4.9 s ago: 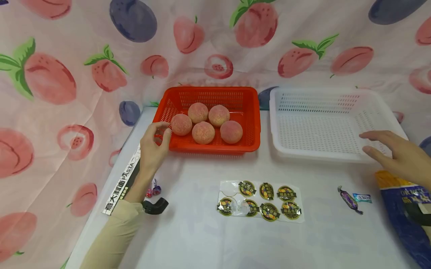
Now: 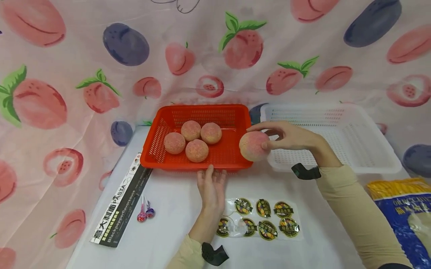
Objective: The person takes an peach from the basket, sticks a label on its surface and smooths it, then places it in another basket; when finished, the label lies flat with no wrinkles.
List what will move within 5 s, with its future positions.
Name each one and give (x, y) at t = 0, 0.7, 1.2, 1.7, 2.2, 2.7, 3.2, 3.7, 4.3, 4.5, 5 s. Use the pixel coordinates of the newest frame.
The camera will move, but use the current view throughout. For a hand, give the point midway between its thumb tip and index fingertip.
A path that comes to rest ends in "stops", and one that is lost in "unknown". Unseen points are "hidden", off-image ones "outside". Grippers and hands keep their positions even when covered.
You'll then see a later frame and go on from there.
pink peach: (255, 146) (262, 178) (257, 184) stops
round black and gold sticker: (289, 227) (289, 227) (289, 227) (289, 227) (289, 227) (289, 227) (289, 230) (285, 210) (260, 191) stops
left hand: (211, 164) (211, 163) (211, 164) (225, 174) (238, 194) (239, 201) (238, 201) (238, 194) (251, 180) stops
right hand: (257, 140) (265, 174) (257, 178) (260, 174) (276, 179) (289, 222) (291, 226) (287, 213) (265, 190) (264, 186) (262, 182)

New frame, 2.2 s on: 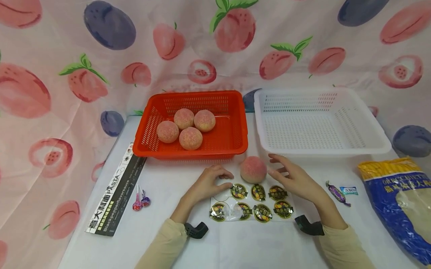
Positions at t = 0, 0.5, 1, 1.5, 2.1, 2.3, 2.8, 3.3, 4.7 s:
round black and gold sticker: (284, 209) (284, 209) (283, 213) (279, 194) (254, 177) (255, 177) (253, 179) stops
left hand: (233, 181) (234, 188) (233, 188) (233, 181) (245, 167) (248, 167) (247, 169) (247, 169) (251, 172)
right hand: (270, 165) (282, 206) (285, 210) (281, 197) (259, 176) (259, 173) (257, 168) stops

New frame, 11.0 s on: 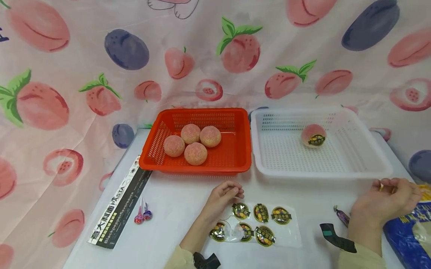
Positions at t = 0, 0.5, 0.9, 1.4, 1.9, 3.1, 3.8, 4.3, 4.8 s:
pink peach: (210, 136) (210, 136) (210, 136) (210, 136) (210, 136) (210, 136) (209, 135) (210, 131) (216, 121)
left hand: (241, 187) (238, 203) (237, 212) (234, 208) (200, 174) (198, 166) stops
right hand: (396, 177) (390, 173) (381, 166) (347, 143) (278, 133) (222, 122) (208, 129) (207, 126) (213, 114)

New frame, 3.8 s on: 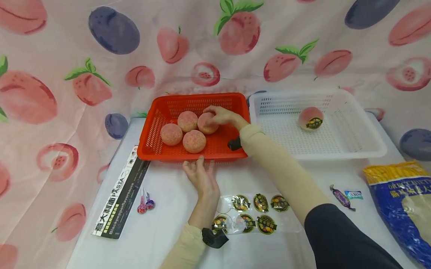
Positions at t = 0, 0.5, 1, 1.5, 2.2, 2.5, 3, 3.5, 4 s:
pink peach: (207, 123) (208, 119) (215, 109) (228, 116) (243, 145) (252, 157) (256, 180) (255, 175) (254, 174)
right hand: (205, 117) (205, 114) (212, 101) (225, 108) (242, 139) (252, 151) (256, 176) (253, 172) (258, 168)

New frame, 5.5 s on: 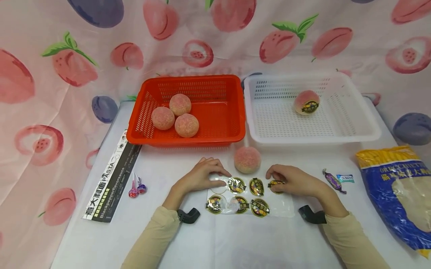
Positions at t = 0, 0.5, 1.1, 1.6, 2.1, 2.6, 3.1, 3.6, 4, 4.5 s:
round black and gold sticker: (275, 185) (270, 176) (257, 170) (248, 165) (247, 166) (247, 164) (247, 167) stops
left hand: (229, 181) (229, 169) (249, 175) (241, 165) (240, 164) (240, 165) (239, 159) (245, 160) stops
right hand: (270, 185) (268, 177) (262, 170) (258, 169) (256, 169) (257, 167) (258, 165) (254, 161) stops

